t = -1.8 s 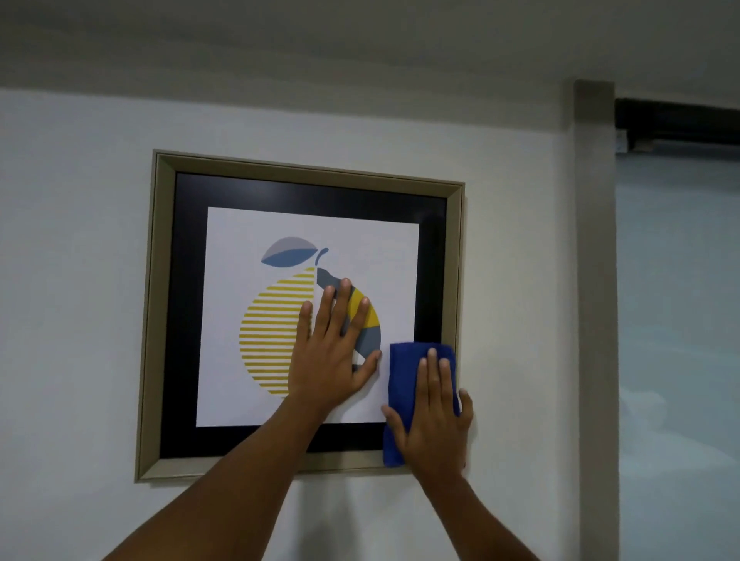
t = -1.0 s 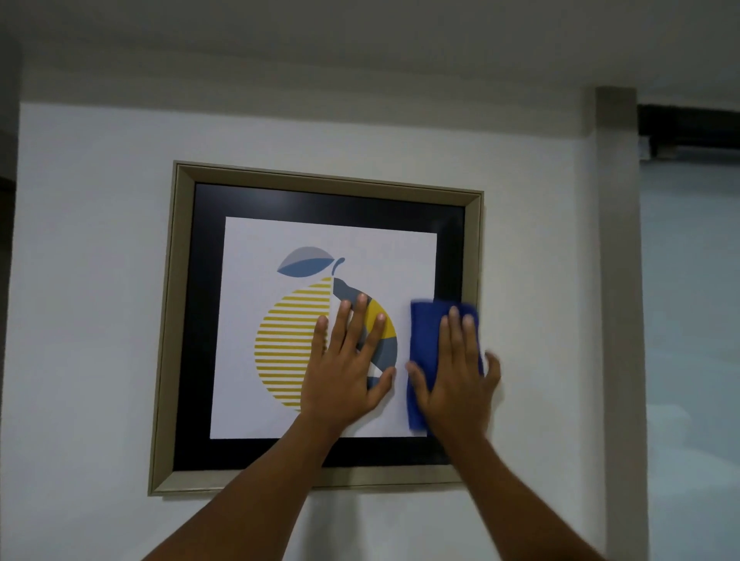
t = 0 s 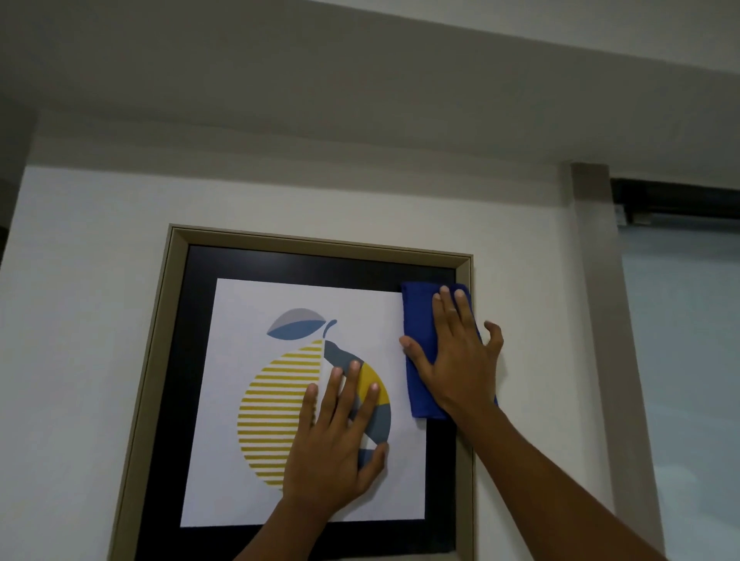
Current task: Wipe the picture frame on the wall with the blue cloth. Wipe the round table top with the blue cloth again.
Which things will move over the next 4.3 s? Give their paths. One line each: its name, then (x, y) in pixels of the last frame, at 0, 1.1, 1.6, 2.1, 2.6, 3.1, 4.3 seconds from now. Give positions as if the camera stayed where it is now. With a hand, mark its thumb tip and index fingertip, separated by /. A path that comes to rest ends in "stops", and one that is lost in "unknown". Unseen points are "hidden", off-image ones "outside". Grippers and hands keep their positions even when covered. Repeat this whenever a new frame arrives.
blue cloth: (439, 349) (441, 332) (445, 447) (419, 493) (428, 484) (443, 350) hidden
right hand: (407, 343)/(440, 303) (415, 315)/(437, 277) (411, 429)/(444, 390) (382, 467)/(414, 429) (385, 469)/(422, 416) (420, 331)/(437, 298) unknown

